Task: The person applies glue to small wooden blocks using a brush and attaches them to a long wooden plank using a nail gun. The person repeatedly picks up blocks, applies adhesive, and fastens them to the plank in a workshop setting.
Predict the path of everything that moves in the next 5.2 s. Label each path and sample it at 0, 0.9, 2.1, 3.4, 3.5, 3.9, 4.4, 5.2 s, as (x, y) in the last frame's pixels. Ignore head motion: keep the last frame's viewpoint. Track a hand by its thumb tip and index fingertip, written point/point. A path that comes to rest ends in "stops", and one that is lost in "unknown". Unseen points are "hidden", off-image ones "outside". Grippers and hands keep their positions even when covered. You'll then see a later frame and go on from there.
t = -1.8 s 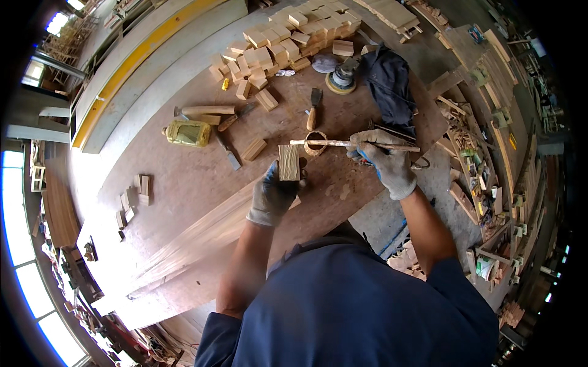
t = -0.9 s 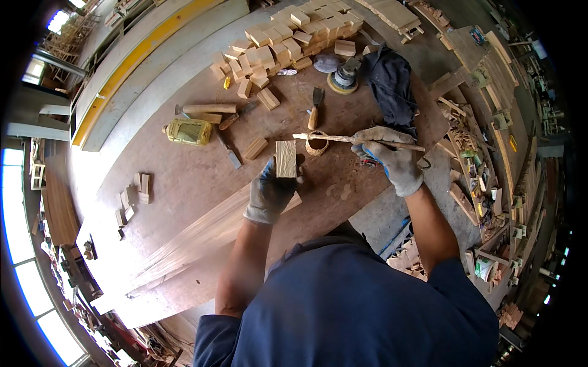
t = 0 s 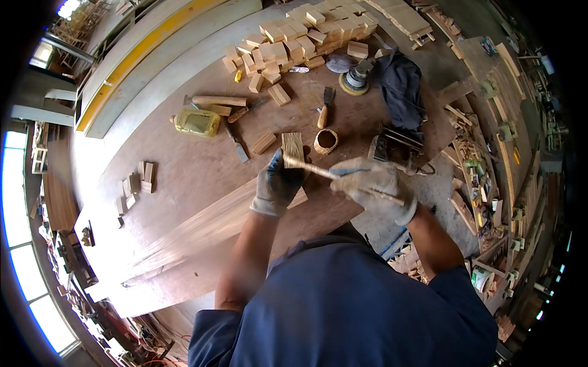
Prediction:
long wooden glue brush stick: (344, 180) (368, 134) (355, 129) stops
small wooden block: (293, 150) (294, 157) (299, 194) hidden hidden hidden (297, 195) (297, 197)
gray and red nail gun: (393, 150) (393, 150) (393, 150) (393, 150) (393, 150) (393, 150) (416, 130) (409, 132)
left hand: (276, 151)/(294, 143) (284, 159)/(298, 151) (288, 206)/(285, 187) (300, 202)/(298, 190) (301, 198)/(299, 192) (303, 196)/(300, 192) (297, 209)/(291, 187) (296, 203)/(293, 190)
right hand: (351, 185)/(342, 184) (371, 140)/(362, 133) (336, 147)/(339, 145) (333, 193)/(335, 190) (335, 194)/(335, 190) (376, 179)/(380, 164) (387, 173)/(387, 145) (387, 169)/(388, 147)

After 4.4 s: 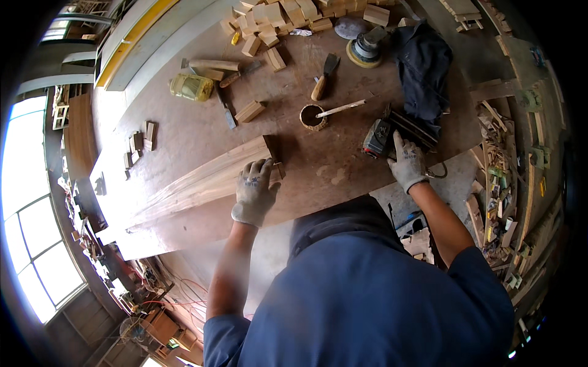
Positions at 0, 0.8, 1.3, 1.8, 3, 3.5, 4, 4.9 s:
gray and red nail gun: (395, 136) (394, 136) (347, 165) (308, 166) (304, 167) (309, 165) (254, 173) (191, 189)
left hand: (276, 183)/(272, 160) (276, 178)/(274, 164) (277, 178)/(274, 165) (277, 178)/(275, 165) (278, 175)/(276, 164) (279, 174)/(276, 164) (282, 169)/(281, 157) (300, 152)/(299, 136)
right hand: (391, 161)/(397, 130) (393, 157)/(398, 132) (364, 174)/(358, 157) (327, 177)/(323, 168) (323, 177)/(320, 167) (326, 175)/(325, 168) (307, 165)/(300, 152) (240, 176)/(242, 161)

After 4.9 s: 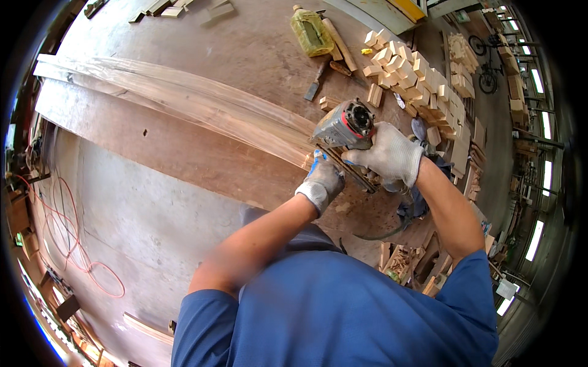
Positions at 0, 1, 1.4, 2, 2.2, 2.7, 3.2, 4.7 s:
small wooden block: (310, 161) (311, 162) (311, 162) hidden hidden hidden hidden (323, 168)
gray and red nail gun: (346, 133) (309, 131) (309, 131) (332, 120) (374, 162) (382, 189) (383, 193) (390, 203)
long narrow wooden plank: (167, 109) (167, 109) (167, 109) (167, 109) (167, 109) (167, 109) (167, 109) (134, 93)
left hand: (340, 169)/(344, 157) (346, 166)/(346, 148) (345, 164)/(345, 145) (335, 167)/(331, 164) (316, 160)/(314, 159) (310, 164)/(313, 159) (315, 164)/(316, 156) (170, 178)/(170, 173)
right hand: (349, 159)/(345, 146) (322, 148)/(335, 138) (323, 148)/(337, 139) (346, 153)/(350, 144) (381, 200)/(379, 180) (382, 205)/(390, 202) (372, 200)/(381, 191) (240, 141)/(249, 123)

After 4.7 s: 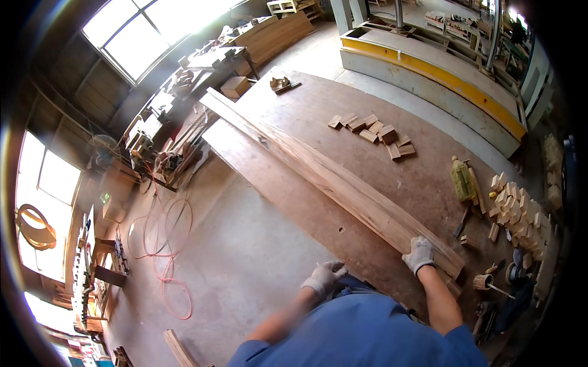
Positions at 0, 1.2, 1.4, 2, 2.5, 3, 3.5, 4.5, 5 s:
small wooden block: (453, 287) outside outside (249, 276) hidden hidden hidden hidden hidden
long narrow wooden plank: (328, 190) (295, 230) (283, 231) (350, 335) (314, 324) (318, 264) (315, 237) (370, 231) (364, 216)
left hand: (344, 269)/(342, 265) (262, 204)/(294, 213) (242, 211)/(285, 226) (334, 315)/(337, 295) (323, 317)/(312, 304) (337, 273)/(320, 262) (338, 243)/(326, 232) (340, 224)/(354, 212) (336, 190)/(347, 179)
right hand: (403, 258)/(413, 246) (376, 359)/(395, 353) (359, 343)/(377, 333) (443, 353)/(457, 321) (452, 364)/(451, 353) outside/(440, 364) (443, 360)/(437, 353) (414, 263)/(407, 263) (396, 266)/(391, 268)

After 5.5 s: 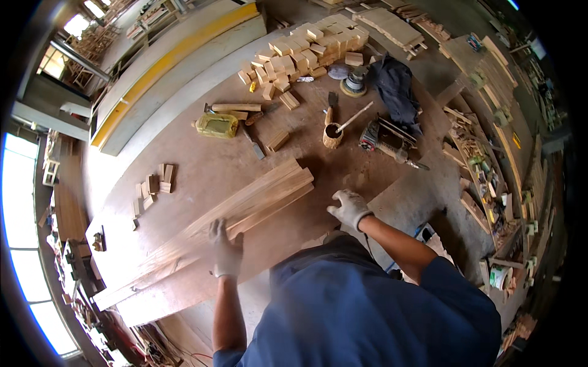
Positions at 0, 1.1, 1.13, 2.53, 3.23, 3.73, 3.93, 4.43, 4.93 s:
small wooden block: (278, 139) hidden hidden (303, 157) (315, 165) (318, 170) stops
left hand: (237, 235)/(222, 220) (268, 153)/(272, 145) (268, 152)/(271, 145) (304, 163)/(313, 162) (316, 172)/(310, 161) (312, 172)/(315, 167) stops
right hand: (328, 210)/(335, 199) (350, 217)/(348, 190) (351, 217)/(348, 191) (325, 169)/(319, 177) (343, 137)/(347, 129) (341, 121)/(342, 124) (341, 122)/(345, 125) (343, 117)/(346, 122) (347, 119)/(349, 125)

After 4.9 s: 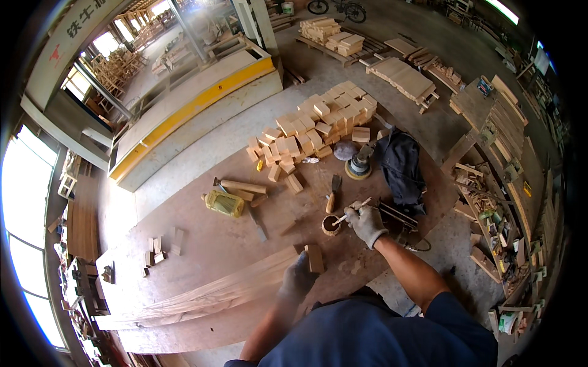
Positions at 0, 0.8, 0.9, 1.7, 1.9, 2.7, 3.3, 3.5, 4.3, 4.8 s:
long wooden glue brush stick: (352, 211) (366, 208) (367, 208) (365, 213) (366, 215) (356, 218) (354, 236) (355, 242) (353, 248) (361, 222)
small wooden block: (314, 258) (306, 251) (305, 250) (309, 244) (311, 243) (319, 243) (316, 241) (315, 241) (311, 240) (310, 243)
left hand: (307, 258)/(312, 251) (307, 255)/(305, 244) (305, 252)/(305, 244) (306, 244)/(314, 239) (298, 239)/(313, 236) (306, 238)/(321, 232) (311, 240)/(317, 234) (301, 236)/(315, 232) (296, 236)/(310, 231) (304, 240)/(314, 235)
right hand: (346, 211)/(348, 215) (368, 200)/(365, 205) (370, 200)/(367, 204) (371, 202)/(367, 209) (375, 203)/(370, 209) (366, 210)/(360, 214) (359, 232)/(354, 233) (359, 236)/(354, 238) (354, 248)/(352, 246) (369, 218)/(363, 218)

